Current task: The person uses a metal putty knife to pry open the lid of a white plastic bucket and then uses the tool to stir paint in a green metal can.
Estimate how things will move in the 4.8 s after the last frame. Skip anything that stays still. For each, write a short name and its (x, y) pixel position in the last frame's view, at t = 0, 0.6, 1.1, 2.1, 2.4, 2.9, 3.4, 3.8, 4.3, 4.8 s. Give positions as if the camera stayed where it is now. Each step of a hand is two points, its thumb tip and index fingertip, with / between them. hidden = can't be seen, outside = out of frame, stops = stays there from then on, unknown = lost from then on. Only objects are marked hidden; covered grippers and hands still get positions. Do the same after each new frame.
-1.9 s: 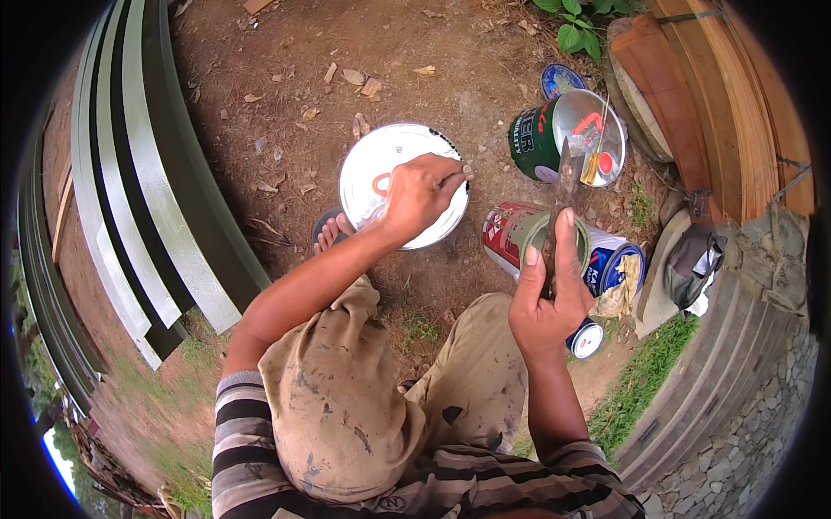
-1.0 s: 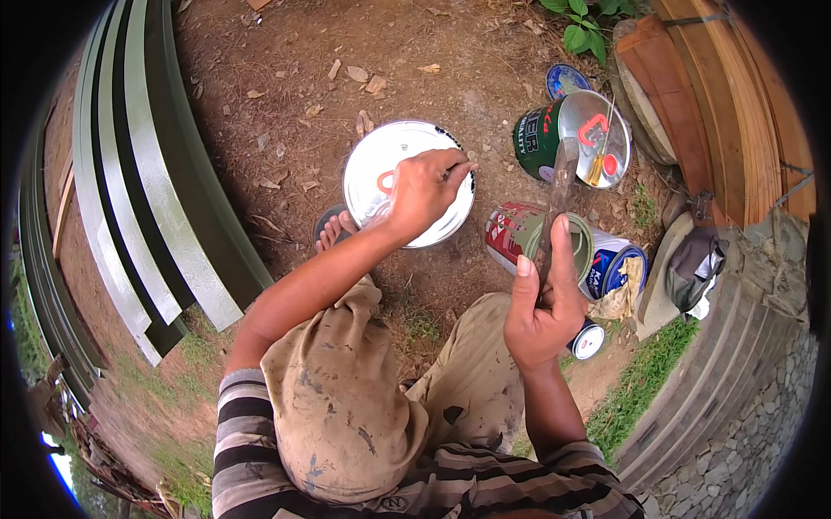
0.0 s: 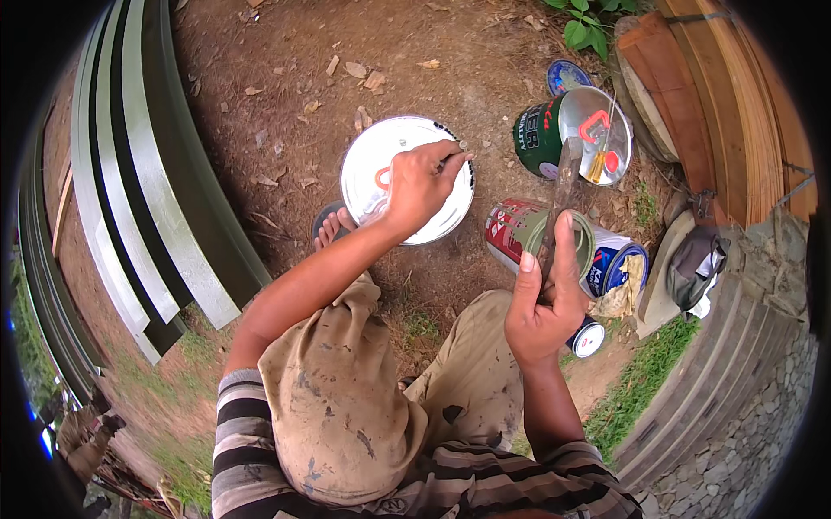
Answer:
flat rusty metal chisel bar: (561, 201) (560, 198) (534, 191) (491, 180) (579, 189) (591, 194) (510, 183) (495, 206) (472, 186) (466, 159)
small thin metal blade tool: (451, 160) (451, 159) (451, 159) (453, 163) (452, 162) (454, 160) (454, 167) (436, 140) hidden hidden
left hand: (467, 154)/(456, 155) (467, 155)/(457, 154) (469, 154)/(458, 155) (471, 157)/(462, 154) (472, 155)/(461, 153) (473, 155)/(459, 155) (468, 158)/(463, 154) (456, 139)/(444, 140) (425, 130)/(420, 116) (425, 126)/(421, 116)
right hand: (531, 256)/(567, 212) (522, 255)/(551, 212) unknown

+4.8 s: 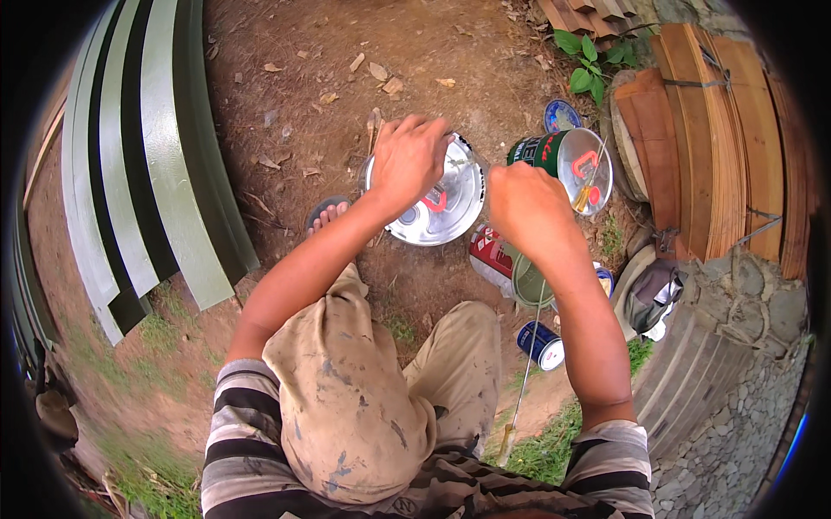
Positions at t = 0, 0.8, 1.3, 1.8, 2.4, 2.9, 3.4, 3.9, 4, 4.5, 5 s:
flat rusty metal chisel bar: (484, 175) (491, 147) (480, 158) (493, 191) (474, 229) (481, 233) (543, 202) (529, 205) (549, 204) (609, 204) (576, 202)
left hand: (449, 139)/(446, 129) (447, 138)/(441, 130) (447, 139)/(441, 134) (452, 137)/(451, 128) (480, 162)/(468, 154) (478, 165)/(473, 157) (476, 170)/(478, 160) (478, 163)/(476, 156) (475, 164)/(472, 156) (480, 168)/(477, 161) (472, 159)/(470, 153)
right hand: (511, 191)/(506, 187) (518, 140)/(510, 134) (515, 169)/(516, 173) (514, 234)/(506, 196) (477, 268)/(484, 227) (482, 266)/(491, 231) (534, 242)/(558, 204) (512, 228)/(531, 198) (527, 231)/(552, 201) (553, 234)/(589, 207) (551, 235)/(583, 206)

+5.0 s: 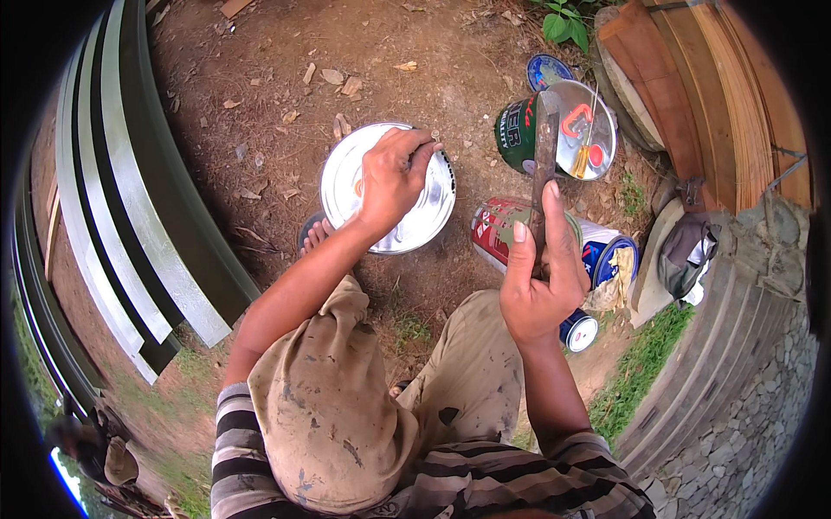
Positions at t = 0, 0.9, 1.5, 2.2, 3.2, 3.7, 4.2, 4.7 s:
flat rusty metal chisel bar: (544, 175) (564, 158) (526, 184) (521, 195) (501, 219) (506, 216) (527, 195) (540, 194)
small thin metal blade tool: (419, 152) (426, 156) (421, 160) (432, 168) (422, 158) (424, 161) (430, 165) (426, 157)
left hand: (433, 146)/(428, 140) (439, 152)/(436, 144) (436, 158)/(438, 151) (442, 164)/(443, 158) (441, 152)/(432, 146) (443, 156)/(435, 150) (444, 162)/(440, 157) (442, 152)/(431, 153)
right hand: (523, 221)/(551, 181) (520, 222)/(561, 176) (506, 228)/(529, 187) (506, 244)/(529, 204) (488, 254)/(508, 222) (489, 254)/(511, 221) (500, 241)/(530, 205) (507, 247)/(542, 208)

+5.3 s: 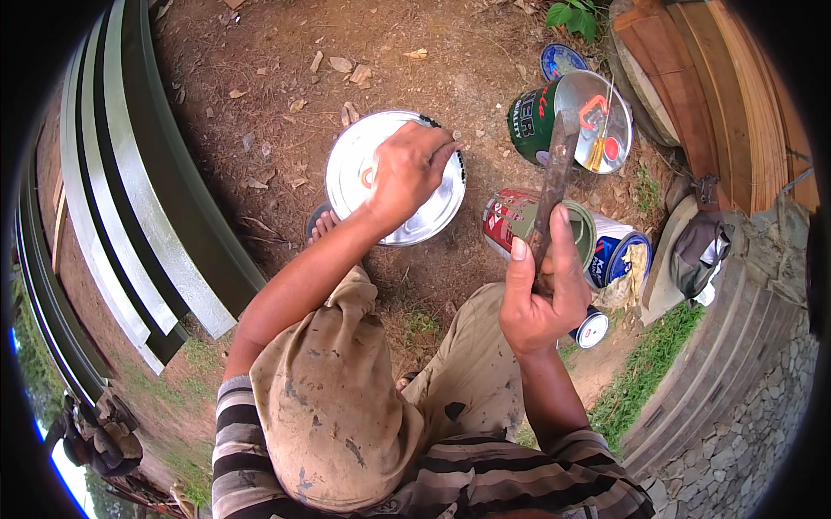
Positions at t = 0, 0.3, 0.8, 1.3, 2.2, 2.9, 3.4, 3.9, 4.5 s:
flat rusty metal chisel bar: (554, 187) (555, 187) (544, 188) (501, 184) (497, 198) (490, 186) (603, 225) (548, 212) (536, 241)
small thin metal blade tool: (439, 151) (437, 148) (440, 152) (440, 157) (427, 143) (414, 134) (415, 132) (436, 161) (450, 182)
left hand: (457, 146)/(447, 140) (456, 143)/(445, 138) (457, 147)/(449, 143) (456, 147)/(451, 143) (447, 135)/(433, 132) (433, 124)/(423, 127) (436, 123)/(422, 130) (455, 155)/(447, 146) (464, 184)/(454, 176)
right hand: (516, 245)/(549, 204) (518, 245)/(550, 204) (510, 237)/(546, 202) (501, 223)/(507, 186) (488, 247)/(502, 208) (487, 227)/(507, 177) (543, 285)/(595, 215) (531, 262)/(563, 211) (527, 285)/(549, 243)

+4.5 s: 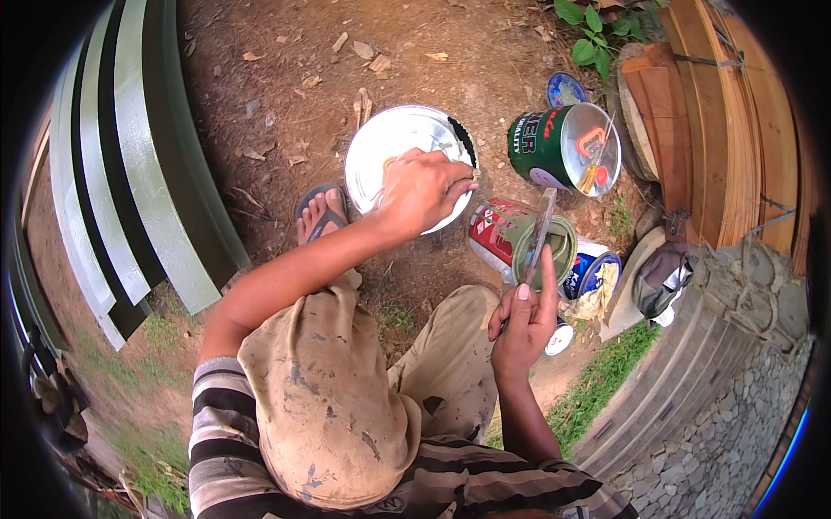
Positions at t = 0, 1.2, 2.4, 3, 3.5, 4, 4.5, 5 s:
flat rusty metal chisel bar: (536, 247) (580, 262) (561, 237) (555, 237) (532, 233) (540, 237) stops
small thin metal blade tool: (457, 183) (460, 191) (457, 183) (455, 183) (464, 190) (477, 196) (461, 181) (460, 189)
left hand: (471, 186)/(462, 177) (474, 193)/(469, 188) (472, 184)/(464, 174) (472, 184)/(460, 179) (472, 191)/(469, 188) (475, 209)/(488, 201) (476, 185)/(468, 176) (473, 193)/(466, 185)
right hand: (526, 285)/(545, 250) (536, 277)/(581, 265) (530, 280)/(558, 246) (524, 280)/(552, 248) (508, 267)/(530, 233) (522, 272)/(544, 240) (521, 277)/(544, 246) (517, 283)/(541, 251)

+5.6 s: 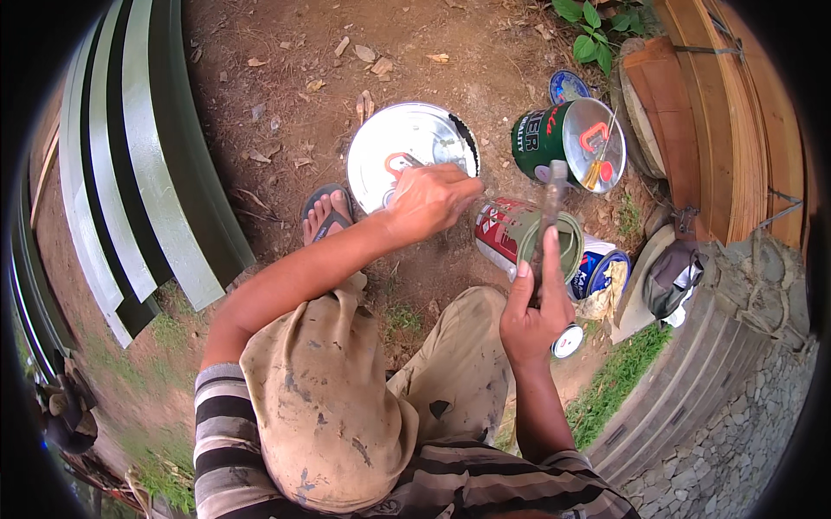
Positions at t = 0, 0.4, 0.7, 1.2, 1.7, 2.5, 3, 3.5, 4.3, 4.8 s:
flat rusty metal chisel bar: (547, 224) (585, 243) (534, 243) (539, 246) (555, 249) (544, 253) (627, 277) (533, 254) (539, 263) (536, 251)
right hand: (529, 262)/(552, 226) (532, 287)/(568, 259) (514, 274)/(541, 243) (519, 283)/(548, 250) (528, 290)/(559, 259) (518, 292)/(547, 261) (562, 302)/(636, 284) (505, 279)/(545, 251) (511, 300)/(550, 268) (507, 295)/(548, 260)

